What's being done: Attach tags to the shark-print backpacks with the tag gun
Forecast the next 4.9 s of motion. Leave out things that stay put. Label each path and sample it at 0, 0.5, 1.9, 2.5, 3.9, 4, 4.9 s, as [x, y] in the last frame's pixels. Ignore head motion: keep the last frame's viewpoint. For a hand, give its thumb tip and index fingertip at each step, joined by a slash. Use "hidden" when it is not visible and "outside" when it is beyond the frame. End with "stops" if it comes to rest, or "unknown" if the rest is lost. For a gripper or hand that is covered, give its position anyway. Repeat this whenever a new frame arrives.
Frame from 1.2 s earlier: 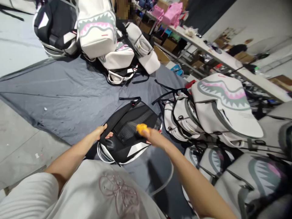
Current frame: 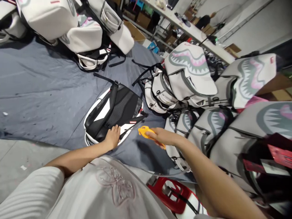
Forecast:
orange air blow gun: [147, 133] [156, 129] [130, 156] [121, 144] [119, 138] [118, 138] [126, 133]
white shark-print backpack with black back: [114, 114] [115, 115] [113, 112] [115, 109] [119, 104] stops
left hand: [121, 140]/[122, 129] [114, 126]/[117, 128] [124, 128]/[123, 119] [95, 115]/[98, 114] [109, 113]/[112, 117] [109, 113]/[113, 116] [103, 105]/[110, 106]
right hand: [149, 128]/[151, 133] [155, 131]/[155, 134] [130, 159]/[133, 160] [119, 147]/[123, 149] [118, 144]/[123, 140] [118, 144]/[122, 140] [125, 137]/[129, 135]

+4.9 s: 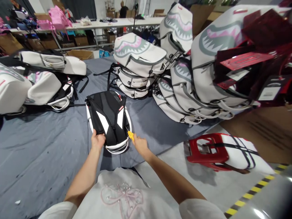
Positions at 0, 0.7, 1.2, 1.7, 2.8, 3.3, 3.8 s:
orange air blow gun: [131, 136] [136, 139] [134, 137] [139, 142] [129, 163] [136, 156] hidden
right hand: [133, 140]/[135, 135] [134, 138]/[132, 141] [134, 141]/[136, 139] [137, 144]/[139, 145] [129, 167]/[133, 166] [134, 161]/[138, 161] unknown

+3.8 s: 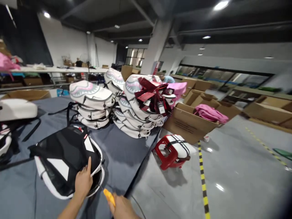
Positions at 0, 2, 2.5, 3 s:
white shark-print backpack with black back: [68, 159] [94, 170] [87, 179] [82, 181]
left hand: [89, 172]/[89, 157] [94, 159]/[92, 163] [81, 169]/[80, 176] [77, 169]/[76, 176]

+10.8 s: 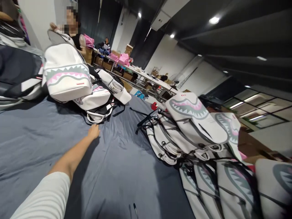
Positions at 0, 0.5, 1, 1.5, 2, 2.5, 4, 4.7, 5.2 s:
white shark-print backpack with black back: [98, 112] [96, 119] [98, 218] outside outside outside outside outside outside
left hand: [99, 132]/[99, 129] [93, 136]/[93, 136] outside outside outside outside outside outside outside

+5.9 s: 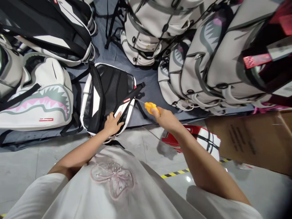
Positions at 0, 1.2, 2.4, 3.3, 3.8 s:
orange air blow gun: [151, 109] [129, 132] hidden [130, 146] [137, 138]
white shark-print backpack with black back: [109, 100] [113, 97] [113, 96] [115, 97] [131, 82]
left hand: [122, 122]/[120, 113] [92, 110]/[101, 112] [92, 105]/[107, 107] [120, 136]/[120, 133] [129, 98]/[127, 82]
right hand: [152, 109]/[152, 113] [128, 136]/[132, 131] unknown

